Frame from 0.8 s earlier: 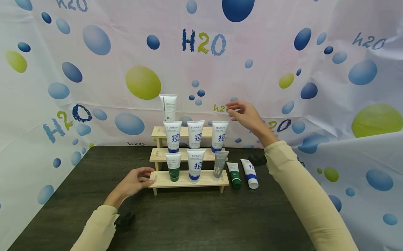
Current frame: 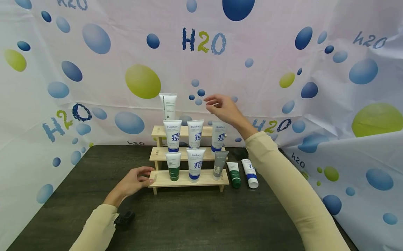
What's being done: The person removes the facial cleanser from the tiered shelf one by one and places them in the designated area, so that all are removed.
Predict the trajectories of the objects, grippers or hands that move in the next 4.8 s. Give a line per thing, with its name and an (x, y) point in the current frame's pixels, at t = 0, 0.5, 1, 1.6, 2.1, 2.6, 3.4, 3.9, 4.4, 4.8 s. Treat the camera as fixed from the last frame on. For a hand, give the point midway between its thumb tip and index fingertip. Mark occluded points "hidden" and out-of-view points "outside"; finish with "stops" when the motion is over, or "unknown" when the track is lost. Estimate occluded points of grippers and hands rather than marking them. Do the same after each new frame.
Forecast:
tall white cleanser tube with green cap: (169, 112) (169, 112) (169, 112) (170, 112) (169, 112) (173, 107) (186, 91) (195, 99) (207, 108) (220, 113)
right hand: (205, 104) (189, 104) (178, 103) (173, 103) (171, 107) (174, 99) (188, 78) (195, 85) (208, 94) (222, 100)

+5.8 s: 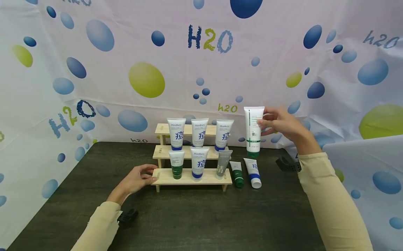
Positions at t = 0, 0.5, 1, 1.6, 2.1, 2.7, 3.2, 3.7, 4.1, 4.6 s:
tall white cleanser tube with green cap: (254, 132) (259, 141) (266, 150) (270, 159) (270, 166) (272, 168) (270, 168) (270, 169) stops
right hand: (255, 120) (260, 128) (268, 138) (271, 149) (271, 157) (274, 158) (274, 158) (273, 160) stops

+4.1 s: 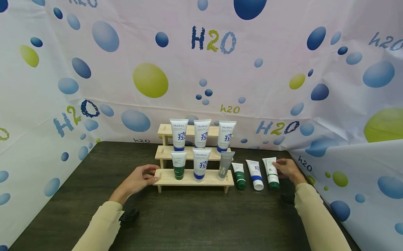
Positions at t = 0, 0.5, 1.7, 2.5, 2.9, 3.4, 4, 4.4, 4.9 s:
white and blue cleanser tube: (225, 137) (225, 137) (225, 137) (225, 137) (225, 137) (225, 137) (225, 136) (226, 135) (237, 133)
right hand: (276, 163) (276, 164) (277, 167) (259, 143) (240, 141) (230, 138) (226, 138) (227, 138) (238, 133)

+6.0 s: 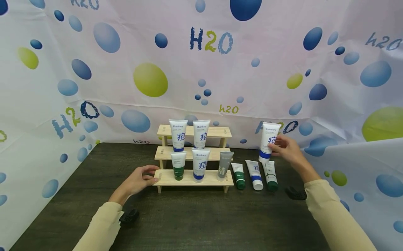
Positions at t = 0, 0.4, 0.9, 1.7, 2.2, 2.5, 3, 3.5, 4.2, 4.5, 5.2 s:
white and blue cleanser tube: (268, 142) (278, 149) (287, 157) (289, 166) (288, 172) (288, 174) (288, 175) (288, 177) stops
right hand: (268, 142) (278, 148) (290, 156) (294, 163) (293, 167) (293, 168) (292, 170) stops

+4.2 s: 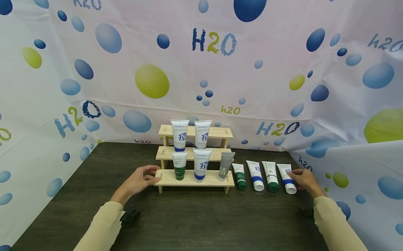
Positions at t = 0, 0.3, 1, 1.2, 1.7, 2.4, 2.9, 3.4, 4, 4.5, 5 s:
right hand: (291, 173) (292, 172) (291, 172) (291, 173) (292, 171) (269, 148) (245, 142) (233, 138) (218, 137) (211, 136) (206, 134)

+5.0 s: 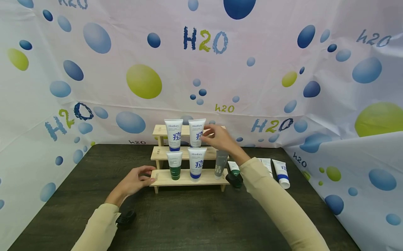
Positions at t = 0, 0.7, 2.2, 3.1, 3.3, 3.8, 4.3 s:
white and blue cleanser tube: (196, 134) (197, 135) (210, 129) (229, 126) (235, 127) (247, 132) (261, 137)
right hand: (200, 133) (198, 133) (213, 125) (233, 121) (238, 121) (251, 125) (265, 130)

